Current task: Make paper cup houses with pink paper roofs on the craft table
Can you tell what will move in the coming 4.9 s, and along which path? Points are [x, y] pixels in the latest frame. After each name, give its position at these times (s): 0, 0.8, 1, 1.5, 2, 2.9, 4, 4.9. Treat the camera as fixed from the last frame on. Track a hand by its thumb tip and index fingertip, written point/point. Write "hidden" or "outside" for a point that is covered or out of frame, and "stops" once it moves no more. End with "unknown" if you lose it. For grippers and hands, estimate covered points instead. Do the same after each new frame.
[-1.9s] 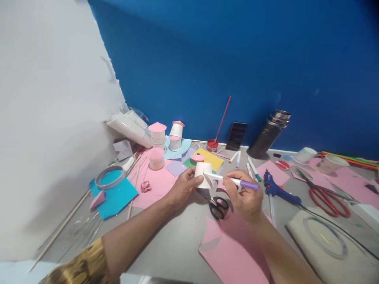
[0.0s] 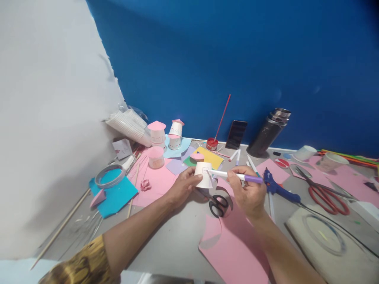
white paper cup: [203, 175] [203, 173] [201, 172] [198, 169] [193, 165] [194, 162] [186, 164] hidden
white marker with purple cap: [236, 176] [241, 174] [241, 172] [243, 167] [234, 168] [225, 171] stops
white marker with teal cap: [252, 165] [252, 165] [252, 165] [252, 165] [252, 165] [255, 158] [371, 135] [359, 142]
left hand: [204, 176]/[204, 172] [201, 173]/[204, 170] [197, 169]/[204, 169] [193, 167]/[203, 168] [188, 163]/[197, 164] [188, 161]/[194, 160] [182, 162]/[189, 163] unknown
right hand: [230, 171]/[229, 177] [235, 170]/[233, 175] [236, 168]/[234, 172] [237, 164]/[235, 167] [228, 167]/[226, 167] [243, 167]/[247, 162] [345, 141]/[333, 136] [343, 149]/[352, 150]

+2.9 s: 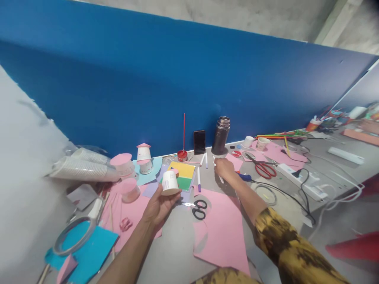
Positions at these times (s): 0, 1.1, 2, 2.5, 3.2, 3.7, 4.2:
white paper cup: [170, 182] [163, 186] hidden hidden [178, 190] [181, 194] [180, 193]
white marker with teal cap: [215, 163] [266, 134] [271, 132] [278, 130] [227, 163] [208, 190] [206, 192]
right hand: [212, 169]/[213, 164] [260, 134]/[255, 131] [266, 135]/[270, 133] [272, 128]/[276, 128] [228, 159]/[227, 164] [201, 191]/[201, 193] [199, 193]/[200, 195]

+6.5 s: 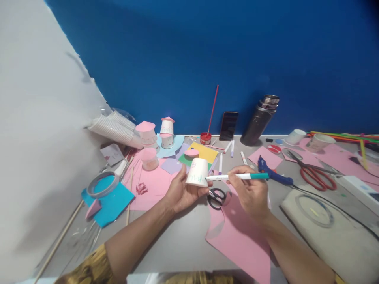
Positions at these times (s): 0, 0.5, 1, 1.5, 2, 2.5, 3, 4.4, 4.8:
white paper cup: [198, 172] [201, 170] [204, 170] [203, 168] [203, 167] [205, 166] [204, 166] [210, 176] [218, 179]
white marker with teal cap: [237, 177] [242, 175] [243, 177] [245, 178] [246, 174] [242, 179] [245, 176] [248, 165] [237, 166]
left hand: [189, 163]/[206, 168] [197, 178]/[208, 172] [201, 178]/[212, 174] [193, 172]/[208, 174] [194, 168]/[209, 173] [198, 173]/[210, 177] [196, 172]/[207, 172] [202, 174]/[219, 180] [206, 176]/[223, 182]
right hand: [230, 174]/[230, 179] [235, 173]/[234, 177] [235, 174]/[236, 180] [237, 174]/[236, 179] [239, 171]/[238, 175] [233, 175]/[232, 179] [238, 173]/[236, 178] [242, 166]/[239, 158] [228, 170]/[228, 159]

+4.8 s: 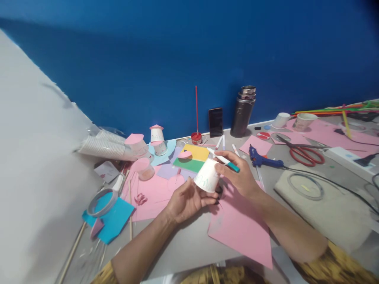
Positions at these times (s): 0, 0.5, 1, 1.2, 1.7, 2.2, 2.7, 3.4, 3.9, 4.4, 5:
white paper cup: [208, 176] [209, 175] [196, 165] [190, 162] [191, 163] [191, 165] [191, 165] [195, 168] [195, 168] [197, 168] [208, 173]
white marker with teal cap: [224, 160] [225, 161] [237, 157] [229, 173] [223, 175] [224, 175] [222, 175] [219, 175] [215, 180] [226, 171] [222, 160]
left hand: [196, 176]/[214, 178] [201, 182]/[208, 175] [189, 173]/[196, 168] [183, 170]/[189, 168] [185, 172]/[188, 171] [193, 174]/[187, 170] [195, 176]/[184, 170] [200, 180]/[186, 173] [199, 181]/[186, 172] [196, 181]/[186, 169] [197, 186]/[199, 175]
right hand: [215, 165]/[215, 155] [214, 165]/[217, 155] [228, 158]/[224, 153] [222, 173]/[216, 171] [217, 175]/[211, 174] [218, 175]/[212, 174] [215, 176]/[209, 175] [213, 176]/[207, 175] [210, 179]/[205, 180] [219, 171]/[215, 171] [220, 157]/[215, 156]

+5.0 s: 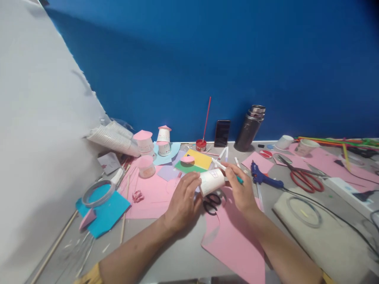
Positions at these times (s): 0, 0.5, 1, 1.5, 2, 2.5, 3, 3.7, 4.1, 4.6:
white paper cup: [211, 181] [215, 185] [215, 190] [197, 170] [197, 170] [197, 170] [198, 170] [198, 170] [198, 170] [208, 185]
white marker with teal cap: [227, 170] [230, 171] [227, 171] [231, 185] [226, 184] [227, 184] [231, 181] [233, 181] [238, 177] [228, 171]
left hand: [198, 193]/[204, 182] [205, 194]/[205, 178] [204, 191]/[208, 187] [196, 179]/[192, 172] [196, 179]/[192, 172] [196, 179]/[192, 173] [195, 179]/[194, 173] [191, 179]/[192, 175] [189, 178]/[191, 178] [198, 185]/[212, 187]
right hand: [226, 167]/[220, 165] [225, 170]/[220, 166] [226, 172]/[222, 165] [224, 183]/[221, 184] [220, 184]/[217, 185] [221, 182]/[220, 184] [225, 179]/[223, 182] [226, 177]/[224, 184] [232, 174]/[228, 177] [219, 177]/[219, 165]

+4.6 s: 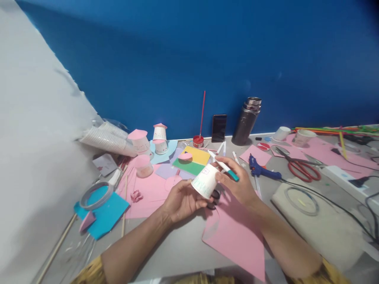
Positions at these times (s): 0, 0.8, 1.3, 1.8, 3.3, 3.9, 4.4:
white paper cup: [205, 181] [203, 171] [178, 166] [179, 163] [200, 179] [198, 163] [183, 160]
white marker with teal cap: [224, 166] [230, 161] [229, 163] [254, 150] [226, 178] stops
left hand: [195, 181]/[210, 183] [194, 175]/[195, 176] [177, 172]/[179, 163] [174, 168]/[176, 157] [191, 174]/[191, 173] [187, 167]/[187, 169] [180, 169]/[177, 169]
right hand: [216, 172]/[215, 160] [221, 166]/[223, 155] [226, 162]/[221, 163] [249, 159]/[246, 147] [213, 181]/[214, 154] [216, 150]/[213, 145] [197, 119]/[200, 120]

